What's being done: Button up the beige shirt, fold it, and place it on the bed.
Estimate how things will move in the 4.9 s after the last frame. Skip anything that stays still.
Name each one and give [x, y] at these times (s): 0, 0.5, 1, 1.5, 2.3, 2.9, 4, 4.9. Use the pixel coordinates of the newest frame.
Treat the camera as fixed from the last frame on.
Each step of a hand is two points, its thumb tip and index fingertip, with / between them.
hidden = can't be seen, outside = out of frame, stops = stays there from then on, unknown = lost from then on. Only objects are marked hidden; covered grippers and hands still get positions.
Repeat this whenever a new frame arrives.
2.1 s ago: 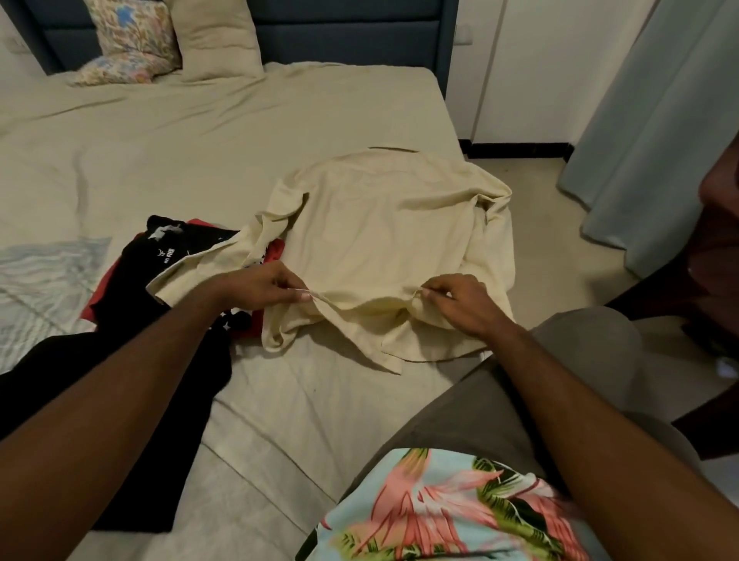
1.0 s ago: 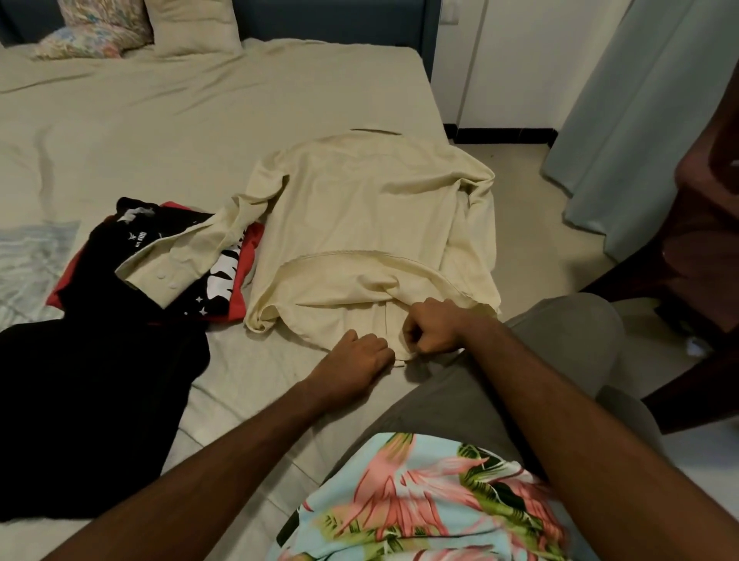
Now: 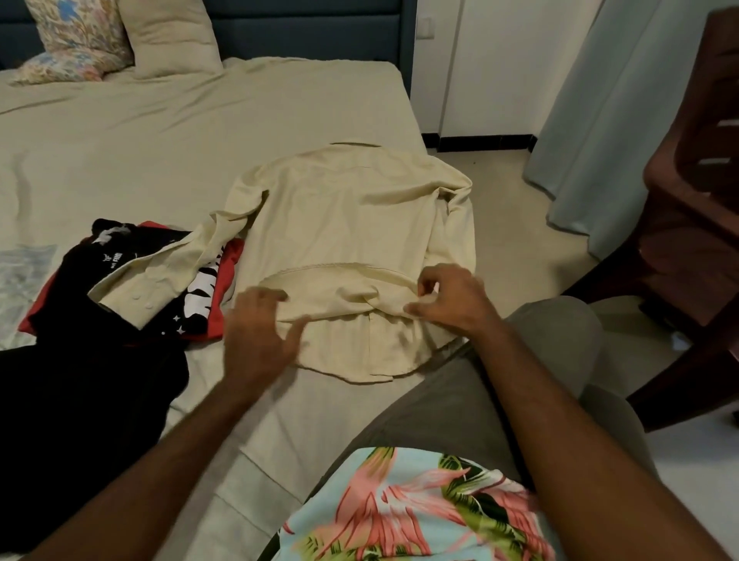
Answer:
beige long-sleeved shirt: [350, 249] [351, 253] [349, 262] [348, 271] [360, 272] [367, 256] [386, 240] [385, 240]
left hand: [304, 316]/[281, 301] [250, 314]/[238, 324] [190, 375]/[231, 355] [249, 318]/[219, 318] [368, 264]/[354, 256] [429, 181]/[427, 179] [423, 137]/[419, 136] [423, 150]/[421, 155]
right hand: [403, 308]/[419, 297] [474, 313]/[459, 314] [481, 316]/[477, 315] [466, 301]/[478, 302] [471, 274]/[467, 273] [490, 246]/[491, 244] [448, 233]/[459, 236] [468, 227]/[471, 235]

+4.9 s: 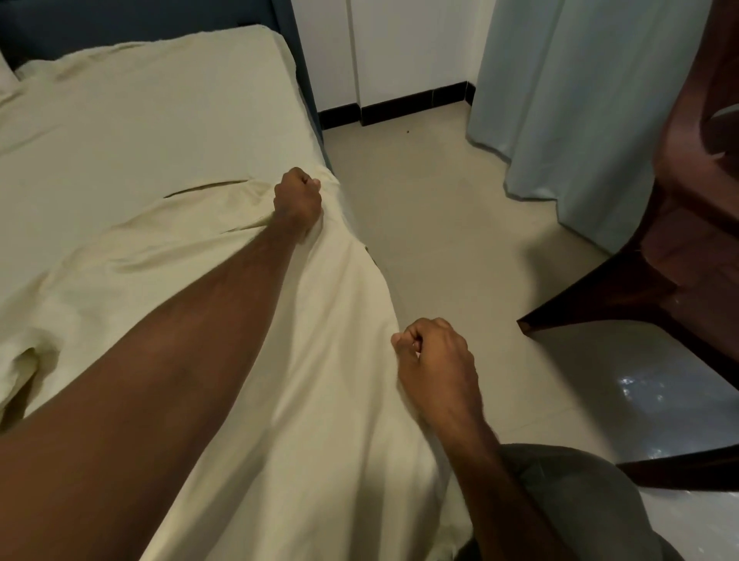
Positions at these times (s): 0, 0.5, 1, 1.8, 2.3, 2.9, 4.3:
beige long-sleeved shirt: [271, 370] [257, 379] [203, 439] [210, 425] [209, 403] [163, 444] [115, 440]
left hand: [310, 180]/[310, 188] [348, 245]/[331, 228] [340, 461]/[329, 414] outside outside outside outside
right hand: [398, 331]/[405, 352] [385, 361]/[415, 363] [476, 511]/[462, 472] [33, 552]/[48, 542] outside outside outside

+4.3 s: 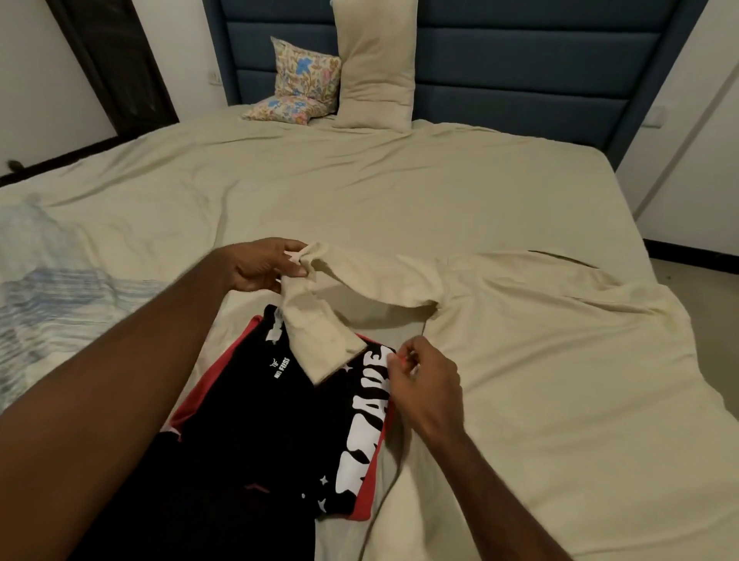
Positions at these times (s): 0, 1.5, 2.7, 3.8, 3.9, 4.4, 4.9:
beige long-sleeved shirt: [560, 405] [541, 385] [636, 480] [621, 414] [611, 406] [639, 415] [637, 462]
left hand: [303, 279]/[317, 265] [469, 392]/[461, 369] outside/[571, 536] [423, 296]/[413, 257] [407, 295]/[395, 252] [560, 405]/[545, 383] [587, 458]/[575, 472]
right hand: [393, 356]/[403, 365] [460, 284]/[457, 266] [551, 498]/[530, 470] [552, 393]/[548, 376] [534, 398]/[532, 380] [576, 369]/[547, 389] [638, 493]/[628, 456]

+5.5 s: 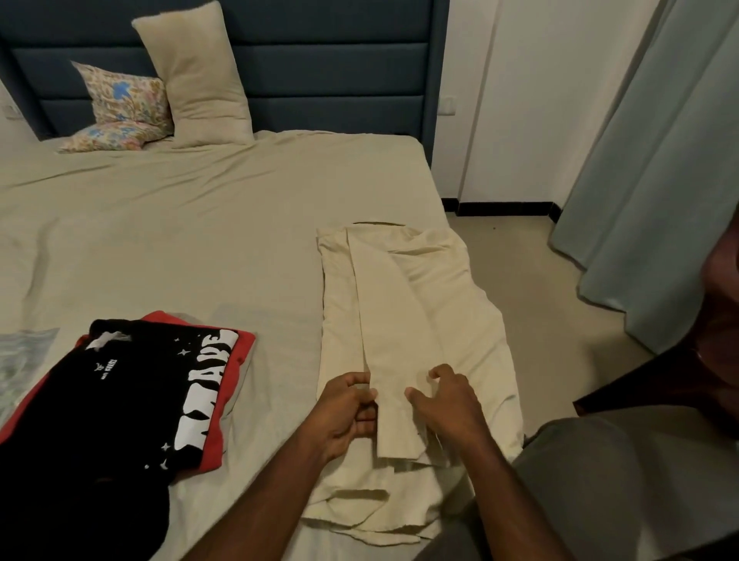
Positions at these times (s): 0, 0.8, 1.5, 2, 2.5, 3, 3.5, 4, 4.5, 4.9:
beige long-sleeved shirt: [406, 353] [407, 357] [408, 354] [415, 388] [432, 359] [438, 374] [429, 347] [391, 346] [384, 344] [385, 350]
left hand: [374, 398]/[381, 388] [367, 424]/[341, 402] [347, 388]/[333, 396] [453, 348]/[441, 347] [507, 298]/[487, 297] [488, 299]/[490, 298] [470, 238]/[462, 240] [375, 255]/[371, 253] [362, 271]/[360, 273] [360, 273]/[362, 276]
right hand: [406, 384]/[428, 374] [393, 433]/[400, 406] [400, 431]/[406, 396] [496, 363]/[513, 356] [498, 338]/[499, 358] [490, 352]/[496, 328] [492, 357]/[493, 314] [390, 410]/[382, 377] [433, 325]/[435, 327] [446, 277]/[453, 258]

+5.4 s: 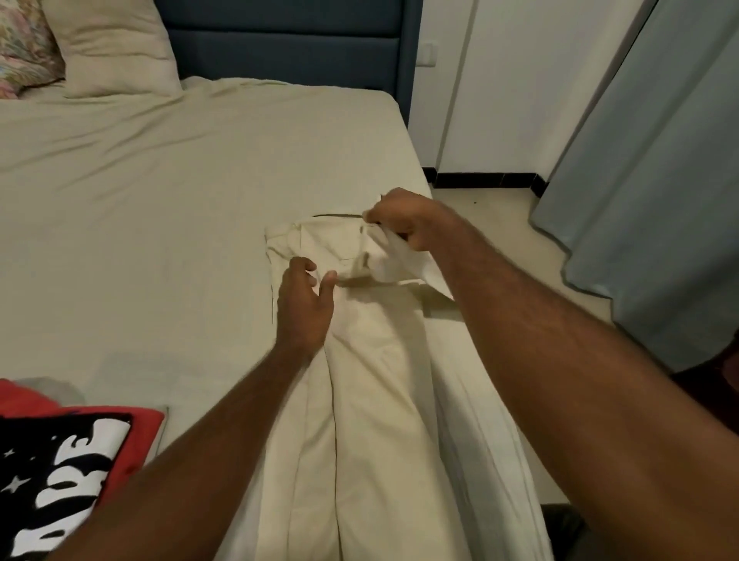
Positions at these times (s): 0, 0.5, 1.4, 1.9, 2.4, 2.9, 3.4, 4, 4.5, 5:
beige long-sleeved shirt: [364, 387] [353, 387] [338, 365] [337, 371] [346, 403] [356, 436] [361, 457] [357, 390] [365, 362] [360, 354]
left hand: [330, 269]/[314, 272] [267, 235]/[292, 239] [307, 262]/[303, 287] [330, 275]/[325, 281] [348, 322]/[326, 334] [353, 414]/[325, 423] [350, 494]/[321, 490] [325, 266]/[323, 287] [313, 281]/[310, 297] [309, 285]/[308, 299]
right hand: [367, 220]/[372, 224] [379, 248]/[382, 261] [323, 291]/[340, 283] [333, 300]/[331, 304] [321, 498]/[353, 483] outside outside [366, 315]/[357, 312] [360, 235]/[364, 205] [340, 254]/[337, 249]

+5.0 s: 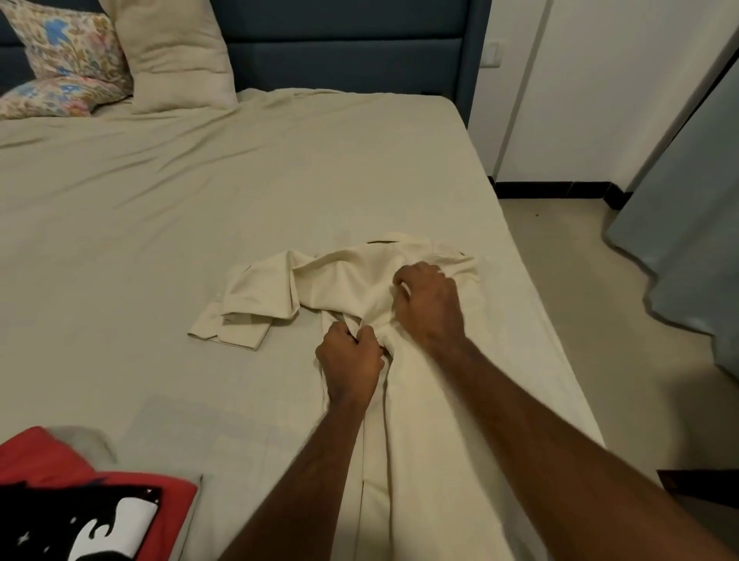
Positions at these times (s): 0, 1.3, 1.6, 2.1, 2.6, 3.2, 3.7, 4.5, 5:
beige long-sleeved shirt: [421, 416] [406, 418] [407, 411] [404, 420] [421, 556] outside outside outside outside
left hand: [363, 328]/[362, 345] [177, 288]/[182, 283] [162, 253]/[158, 271] [125, 349]/[139, 343] [570, 501]/[522, 485] outside outside outside outside
right hand: [399, 291]/[396, 284] [373, 318]/[378, 289] [375, 318]/[380, 288] [369, 323]/[372, 285] [558, 525]/[457, 511] outside outside outside outside

